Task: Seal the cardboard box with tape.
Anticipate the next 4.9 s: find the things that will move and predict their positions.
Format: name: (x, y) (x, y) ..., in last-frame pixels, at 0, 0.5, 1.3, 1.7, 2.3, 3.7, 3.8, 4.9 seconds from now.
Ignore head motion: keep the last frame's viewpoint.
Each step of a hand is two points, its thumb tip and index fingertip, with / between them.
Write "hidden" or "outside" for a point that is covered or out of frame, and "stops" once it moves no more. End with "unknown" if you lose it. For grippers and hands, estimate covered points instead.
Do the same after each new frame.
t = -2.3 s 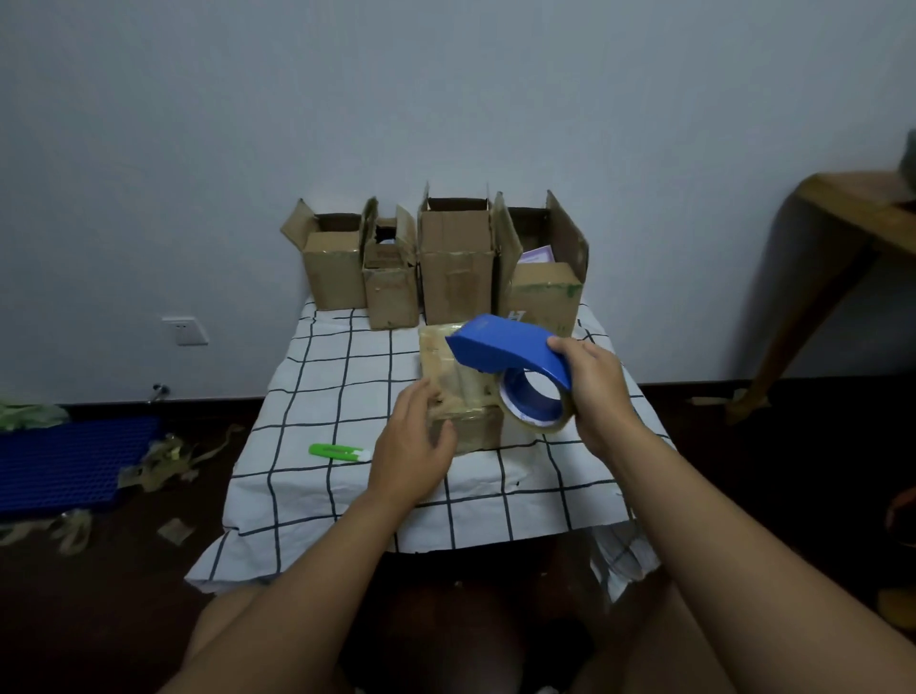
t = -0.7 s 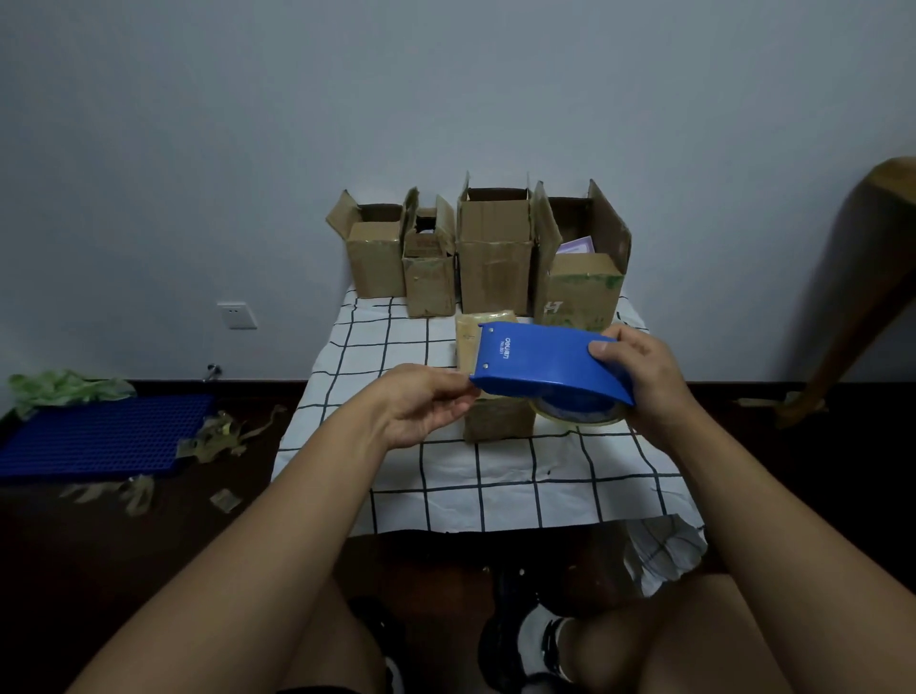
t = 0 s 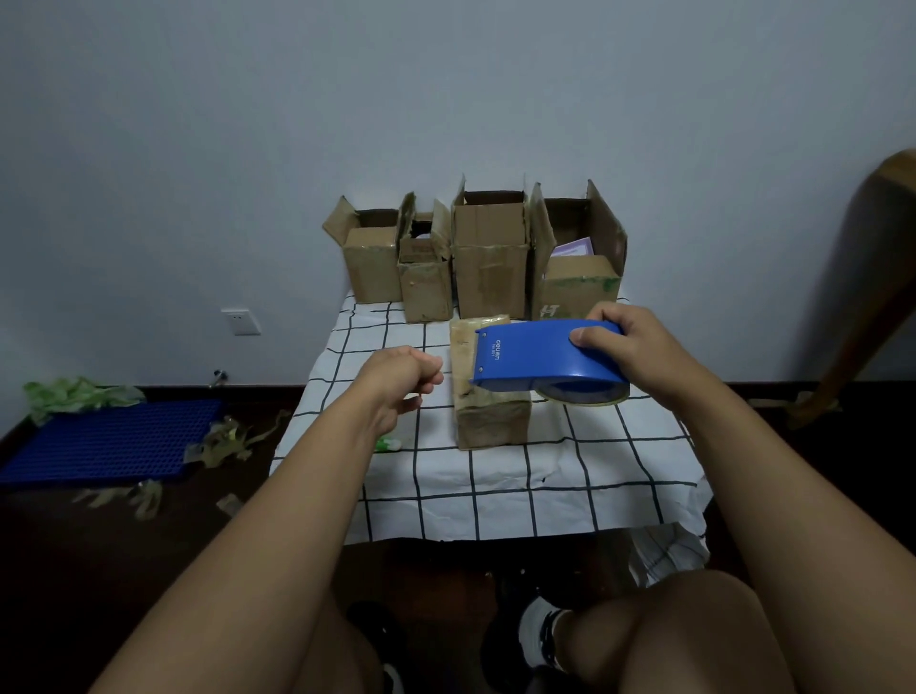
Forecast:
blue tape dispenser with tape roll: (551, 358) (598, 360) (595, 356) (597, 360) (595, 368) (592, 373) (593, 373) (605, 383)
left hand: (434, 364)/(438, 364) (433, 373)/(436, 379) (449, 386)/(445, 407) (459, 387)/(446, 408) (459, 395)/(445, 415) (478, 414)/(471, 390) (484, 420)/(467, 388) (502, 426)/(510, 397)
right hand: (572, 328)/(580, 344) (604, 332)/(626, 344) (583, 323)/(614, 331) (583, 325)/(610, 336) (582, 336)/(610, 346) (579, 341)/(607, 348) (579, 342)/(607, 350) (601, 351)/(627, 367)

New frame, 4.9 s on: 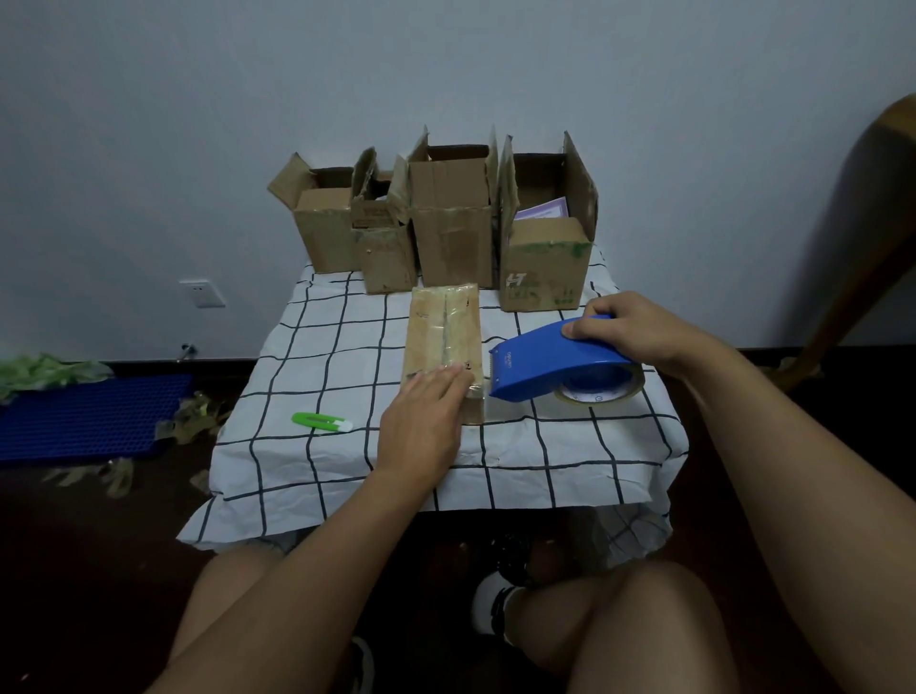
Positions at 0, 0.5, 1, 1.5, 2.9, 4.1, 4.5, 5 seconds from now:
blue tape dispenser with tape roll: (563, 361) (547, 351) (572, 354) (548, 329) (461, 313) stops
left hand: (454, 407)/(464, 376) (461, 401)/(471, 367) (460, 409)/(477, 364) (472, 401)/(480, 378) (418, 392)/(416, 384) (420, 393)/(412, 386) (458, 389)/(447, 394) (474, 394)/(445, 390)
right hand: (559, 325)/(587, 342) (510, 312)/(536, 318) (563, 325)/(593, 332) (565, 301)/(588, 332) (487, 287)/(499, 316) (493, 289)/(501, 315) (495, 289)/(510, 320) (493, 291)/(508, 320)

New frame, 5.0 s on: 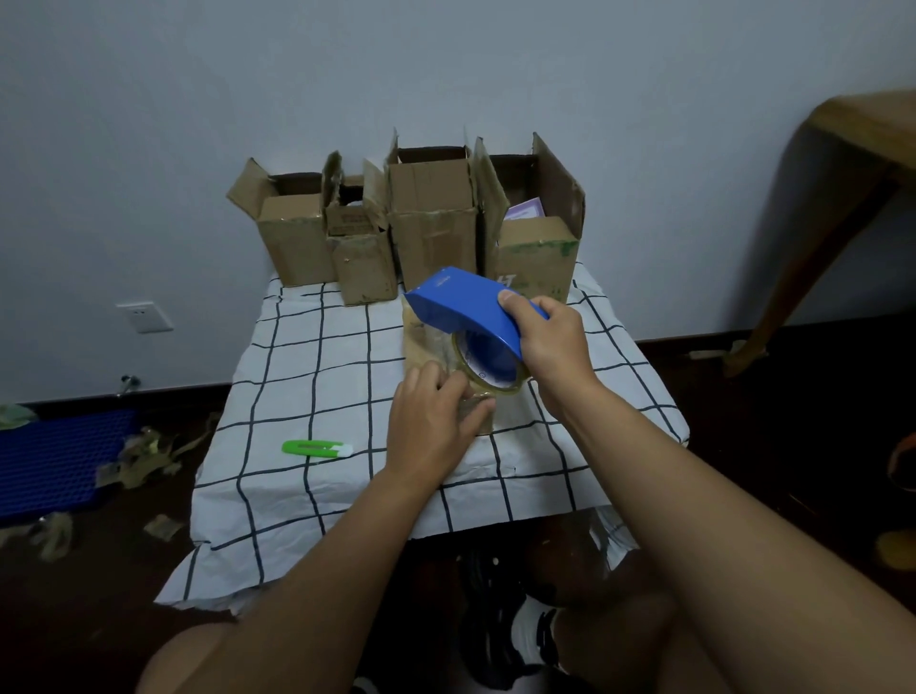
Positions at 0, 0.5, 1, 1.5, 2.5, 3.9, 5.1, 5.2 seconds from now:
blue tape dispenser with tape roll: (472, 318) (509, 303) (554, 297) (571, 292) (548, 363) (546, 394) (583, 342) (580, 342)
small closed cardboard box: (447, 365) (446, 353) (501, 383) (485, 394) (460, 356) stops
left hand: (487, 403)/(457, 401) (498, 396)/(470, 385) (442, 400)/(446, 391) (568, 467)/(538, 430) (430, 327)/(459, 358) (440, 394)/(448, 394) (419, 371)/(419, 399) (419, 370)/(416, 401)
right hand: (502, 294)/(521, 323) (542, 282)/(547, 313) (594, 274)/(596, 309) (615, 270)/(611, 303) (587, 335)/(578, 354) (566, 358)/(574, 384) (574, 301)/(596, 318) (570, 301)/(592, 317)

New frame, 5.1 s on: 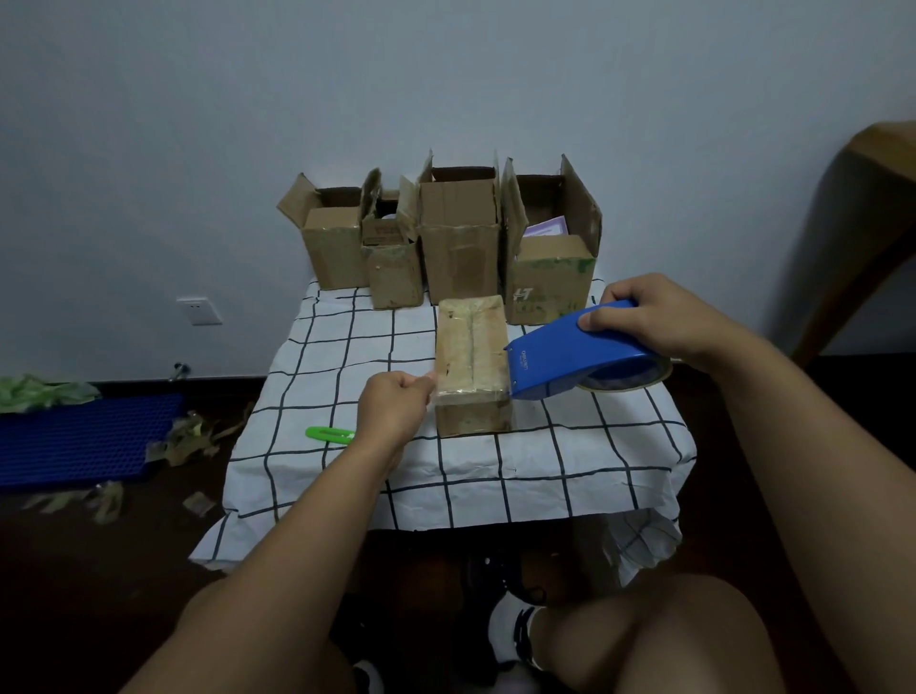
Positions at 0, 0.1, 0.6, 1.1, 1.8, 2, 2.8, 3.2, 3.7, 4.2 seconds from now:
blue tape dispenser with tape roll: (582, 353) (580, 353) (577, 354) (574, 364) (577, 372) (583, 372) (591, 372) (568, 363) (581, 387) (578, 360)
left hand: (432, 371)/(430, 396) (432, 371)/(427, 398) (432, 373)/(422, 402) (439, 378)/(427, 395) (500, 411)/(502, 384) (507, 410)/(498, 389) (504, 405)/(504, 381) (477, 418)/(506, 373) (501, 425)/(522, 377) (497, 410)/(504, 375)
right hand: (575, 315)/(597, 331) (572, 314)/(593, 331) (562, 314)/(585, 330) (560, 326)/(580, 344) (571, 334)/(587, 354) (585, 336)/(604, 360) (578, 338)/(604, 356) (541, 330)/(563, 331) (549, 345)/(574, 341) (589, 327)/(613, 353)

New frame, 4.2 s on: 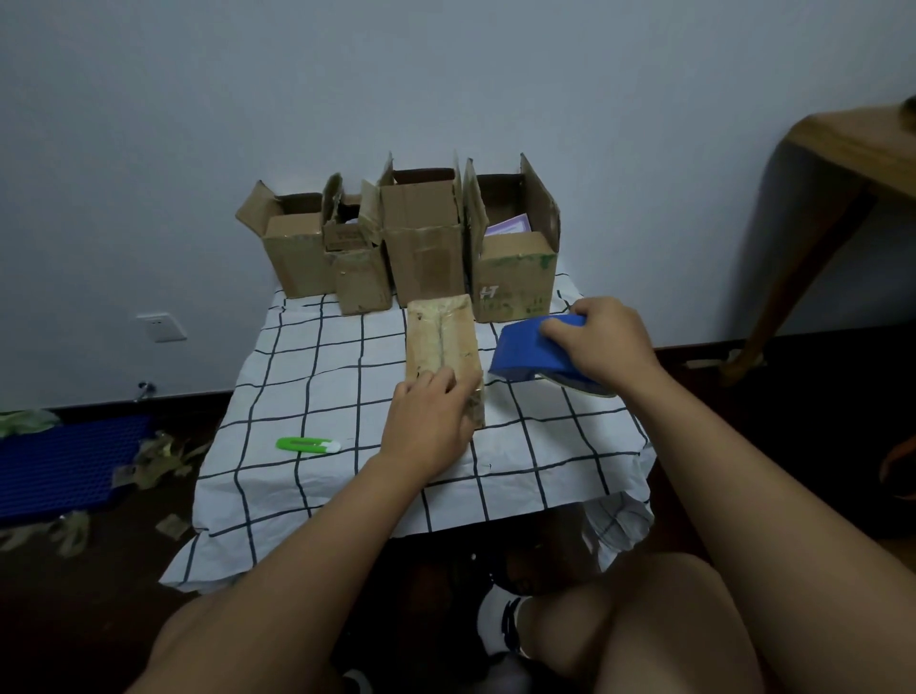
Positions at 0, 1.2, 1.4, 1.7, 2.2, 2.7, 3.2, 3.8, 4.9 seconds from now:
blue tape dispenser with tape roll: (541, 353) (457, 328) (464, 325) (510, 328) (519, 334) (500, 300) (512, 310) (460, 318) (475, 313)
left hand: (467, 407)/(472, 372) (431, 439)/(401, 374) (435, 433)/(399, 374) (441, 414)/(434, 368) (451, 397)/(448, 386) (498, 380)/(468, 383) (483, 394)/(468, 393) (468, 392)/(460, 390) (455, 389)/(458, 394)
right hand: (550, 321)/(574, 344) (488, 306)/(493, 332) (498, 306)/(496, 327) (539, 322)/(533, 327) (552, 323)/(546, 342) (533, 286)/(534, 318) (544, 293)/(544, 322) (473, 314)/(486, 285) (487, 309)/(501, 284)

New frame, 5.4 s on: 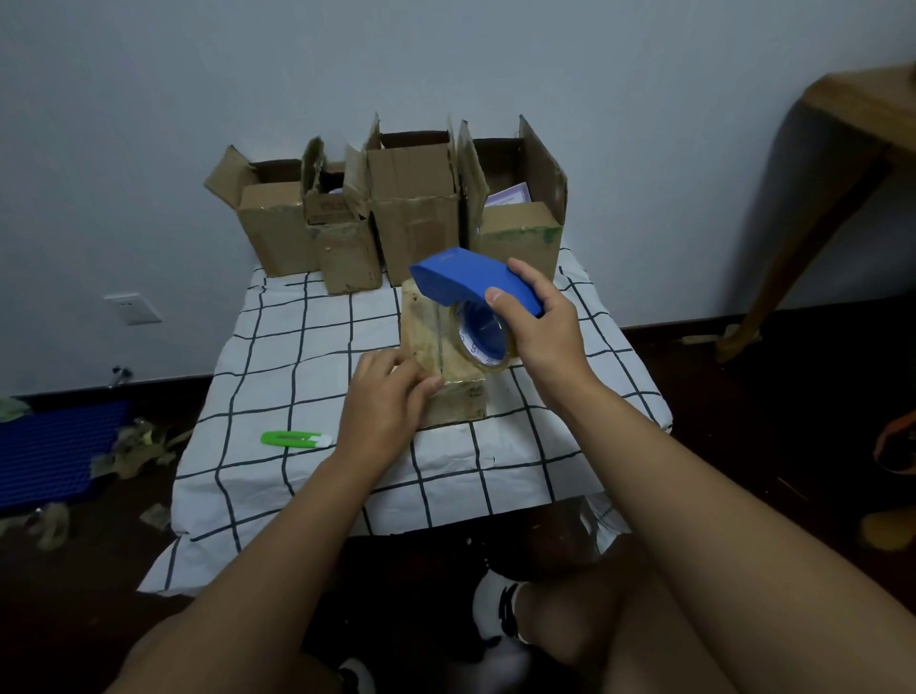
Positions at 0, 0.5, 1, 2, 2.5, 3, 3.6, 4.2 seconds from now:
blue tape dispenser with tape roll: (477, 295) (472, 296) (472, 295) (474, 296) (476, 296) (477, 295) (536, 294) (535, 298)
left hand: (432, 377)/(419, 384) (424, 388)/(421, 378) (403, 390)/(411, 380) (423, 389)/(409, 388) (444, 387)/(440, 384) (470, 381)/(463, 385) (459, 399)/(480, 385) (463, 387)/(471, 367)
right hand: (489, 291)/(505, 260) (486, 292)/(502, 261) (488, 291)/(503, 261) (488, 293)/(504, 261) (489, 294)/(506, 262) (490, 295)/(506, 265) (552, 286)/(571, 264) (553, 289)/(572, 265)

